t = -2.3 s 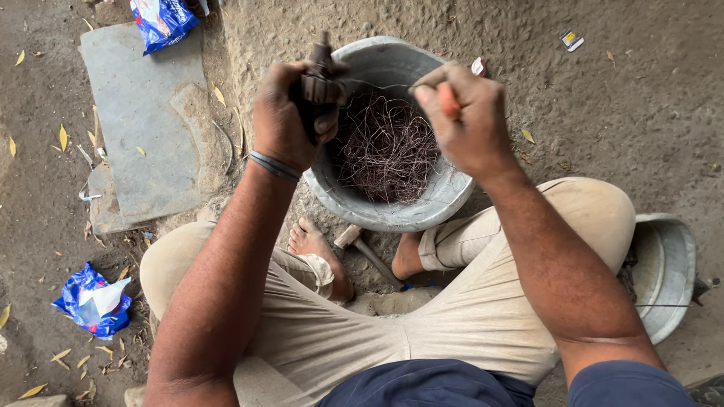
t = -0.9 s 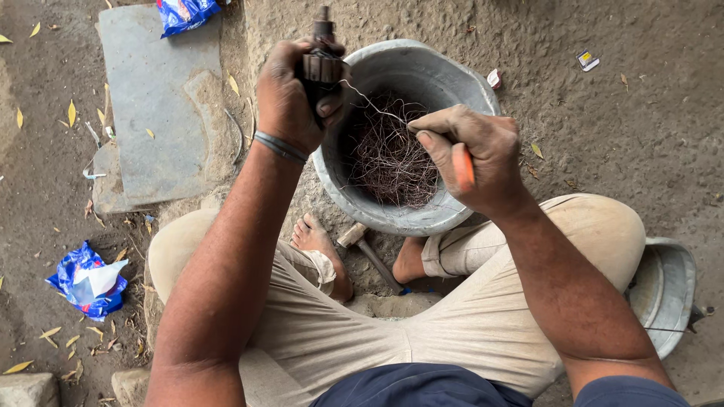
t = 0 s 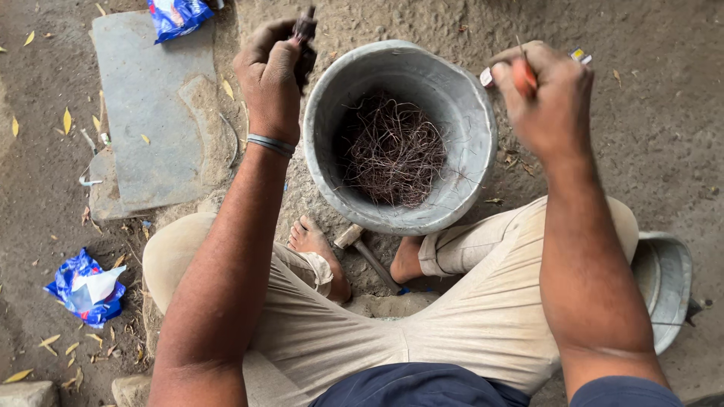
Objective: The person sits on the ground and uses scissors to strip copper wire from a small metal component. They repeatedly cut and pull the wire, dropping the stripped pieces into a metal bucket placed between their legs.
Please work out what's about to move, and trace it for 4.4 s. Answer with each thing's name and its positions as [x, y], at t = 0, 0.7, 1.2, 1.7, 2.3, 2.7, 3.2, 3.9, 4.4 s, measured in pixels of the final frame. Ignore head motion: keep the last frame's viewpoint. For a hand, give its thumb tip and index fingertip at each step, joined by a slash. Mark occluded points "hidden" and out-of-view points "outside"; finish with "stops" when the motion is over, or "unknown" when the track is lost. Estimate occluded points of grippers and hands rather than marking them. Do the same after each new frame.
small dark metal motor armature: [301, 45] [364, 110] [356, 73] [348, 89] [296, 44] [321, 67] [228, 24] [426, 175] [279, 73]
orange-handled scissors: [524, 75] [417, 140] [429, 144] [505, 93] [486, 146] [582, 65] [588, 75] [504, 110] [386, 145]
thin copper wire strand: hidden [385, 124] [379, 119] [416, 85] [382, 93] hidden hidden hidden [353, 104]
left hand: [288, 41]/[299, 25] [344, 89]/[363, 88] [364, 81]/[354, 55] [327, 73]/[349, 59] [310, 45]/[288, 24] [294, 48]/[330, 36] [228, 21]/[220, 11] [438, 192]/[442, 172] [274, 69]/[287, 66]
right hand: [496, 69]/[498, 66] [397, 127]/[395, 119] [396, 133]/[393, 130] [471, 77]/[469, 87] [443, 113]/[441, 118] [543, 49]/[546, 53] [549, 54]/[549, 59] [490, 73]/[488, 75] [380, 140]/[385, 148]

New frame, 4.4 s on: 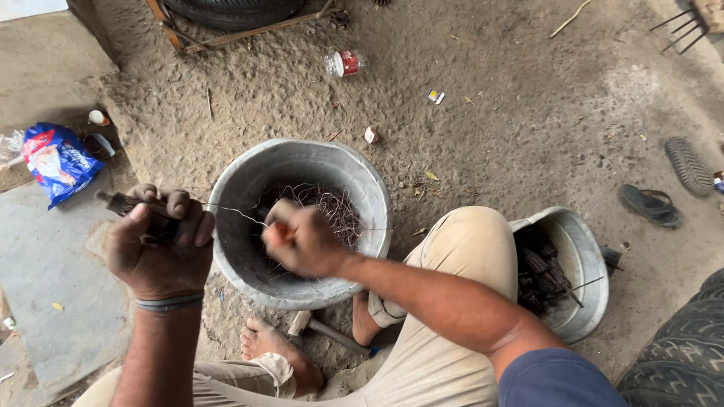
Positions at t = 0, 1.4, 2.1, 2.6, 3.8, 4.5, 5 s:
small dark metal motor armature: [149, 216] [255, 201] [274, 210] [279, 212] [276, 212] [254, 202] [261, 192]
orange-handled scissors: [278, 234] [369, 195] [355, 225] [351, 239] [334, 221] [330, 240] [346, 200]
thin copper wire strand: [235, 211] hidden hidden hidden [303, 226] hidden hidden
left hand: [142, 214]/[156, 207] [276, 221]/[261, 176] [299, 230]/[279, 196] [306, 226]/[272, 205] [285, 220]/[282, 195] [281, 207]/[248, 194] [264, 194]/[260, 187]
right hand: [271, 231]/[279, 236] [341, 184]/[336, 184] [324, 216]/[320, 214] [315, 219]/[306, 216] [313, 222]/[322, 218] [314, 244]/[317, 240] [324, 215]/[325, 212]

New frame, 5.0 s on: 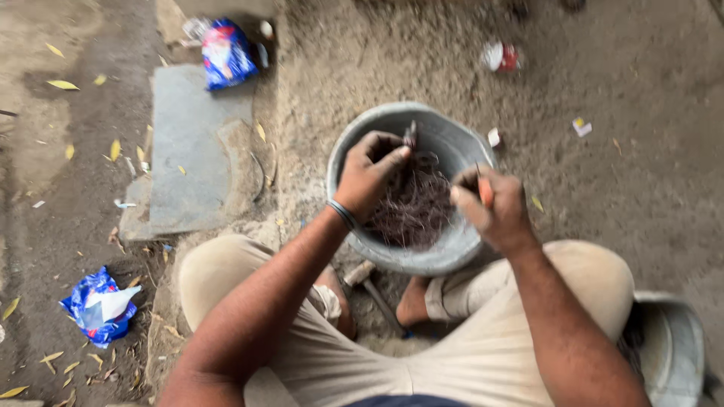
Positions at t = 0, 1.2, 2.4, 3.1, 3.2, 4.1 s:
small dark metal motor armature: [405, 147] [403, 171] [392, 154] [388, 146] [388, 144] [366, 130]
orange-handled scissors: [484, 189] [500, 184] [496, 201] [485, 215] [476, 225] [518, 181]
thin copper wire strand: hidden [452, 173] [441, 173] [426, 173] [421, 178] hidden
left hand: [408, 150]/[405, 143] [396, 155]/[407, 152] [384, 132]/[409, 139] [375, 120]/[406, 118] [376, 122]/[402, 121] [365, 126]/[370, 108]
right hand: [455, 193]/[456, 190] [476, 177]/[474, 174] [472, 185]/[469, 182] [458, 191]/[457, 187] [445, 196]/[445, 192] [491, 167]/[494, 154]

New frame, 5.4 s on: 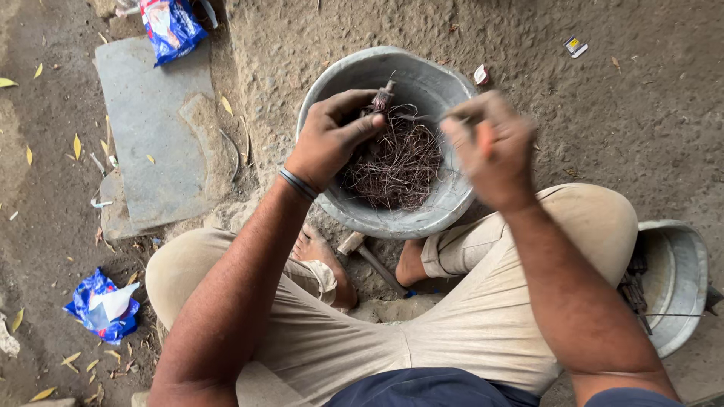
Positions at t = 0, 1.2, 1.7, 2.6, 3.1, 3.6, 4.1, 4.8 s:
small dark metal motor armature: [373, 113] [346, 106] [330, 104] [341, 104] [354, 100] [373, 122] [360, 141] [350, 132]
orange-handled scissors: [484, 136] [472, 167] [456, 178] [439, 145] [400, 177] [502, 116] [474, 103] [421, 149]
thin copper wire strand: [421, 118] [398, 131] [380, 130] [375, 130] [365, 159] [427, 112] [417, 111] [382, 138]
left hand: [382, 120]/[386, 95] [341, 80]/[360, 88] [317, 66]/[333, 72] [314, 67]/[341, 81] [369, 96]/[366, 83] [382, 109]/[395, 100] [351, 110]/[382, 124] [338, 100]/[364, 119]
right hand: [447, 119]/[454, 118] [431, 146]/[440, 145] [424, 152]/[430, 151] [402, 153]/[398, 130] [381, 168]/[376, 159] [466, 103]/[465, 104] [446, 106]/[456, 108] [395, 141]/[402, 139]

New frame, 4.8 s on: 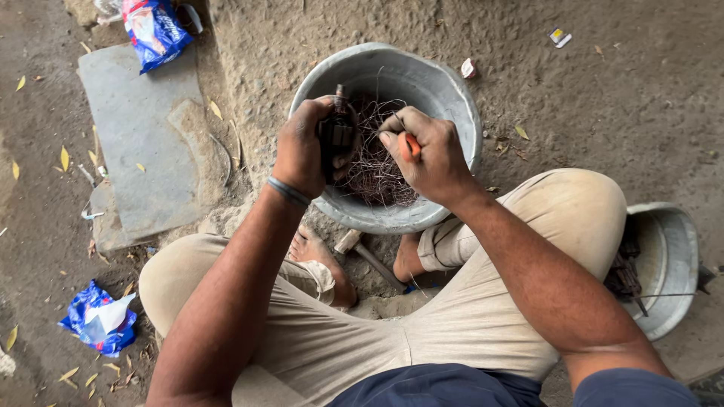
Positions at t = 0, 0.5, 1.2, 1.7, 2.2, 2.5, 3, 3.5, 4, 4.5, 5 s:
small dark metal motor armature: [338, 130] [332, 102] [305, 95] [374, 102] [341, 84] [338, 77] [360, 99] [305, 94] [339, 121] [285, 87] [296, 81]
orange-handled scissors: [409, 144] [413, 180] [476, 111] [427, 133] [416, 138] [445, 110] [505, 98] [453, 118] [418, 149] [512, 117] [437, 132]
thin copper wire strand: [370, 135] [360, 157] [387, 104] hidden hidden hidden hidden hidden [374, 133] [352, 93] hidden
left hand: [324, 99]/[351, 117] [339, 90]/[333, 87] [279, 65]/[317, 77] [395, 102]/[387, 89] [350, 50]/[347, 68] [363, 71]/[351, 49] [365, 80]/[378, 79] [298, 61]/[314, 69] [329, 86]/[348, 96] [298, 66]/[293, 74] [305, 95]/[299, 46]
right hand: [383, 137]/[390, 135] [379, 167]/[385, 165] [439, 109]/[450, 113] [403, 132]/[401, 100] [388, 134]/[391, 128] [409, 110]/[415, 113] [470, 76]/[475, 84] [426, 104]/[430, 95] [396, 138]/[392, 131] [470, 92]/[478, 100] [425, 129]/[423, 112]

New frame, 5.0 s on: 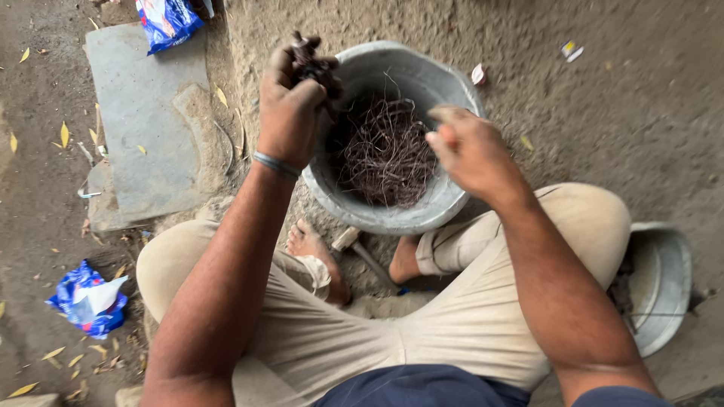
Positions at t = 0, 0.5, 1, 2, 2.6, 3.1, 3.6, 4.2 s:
small dark metal motor armature: [310, 72] [362, 82] [391, 116] [395, 122] [380, 112] [379, 96] [373, 96] [345, 82]
orange-handled scissors: [447, 135] [500, 150] [475, 163] [467, 162] [492, 141] [418, 151] [459, 159] [434, 174]
left hand: [317, 88]/[315, 37] [372, 108]/[367, 58] [397, 145]/[399, 99] [400, 151]/[399, 102] [390, 134]/[389, 91] [391, 112]/[387, 82] [395, 103]/[380, 75] [323, 51]/[347, 71]
right hand: [435, 131]/[434, 113] [455, 135]/[447, 125] [429, 143]/[429, 124] [416, 143]/[418, 132] [454, 109]/[455, 103] [403, 136]/[403, 113] [417, 149]/[420, 149] [414, 152]/[425, 153]

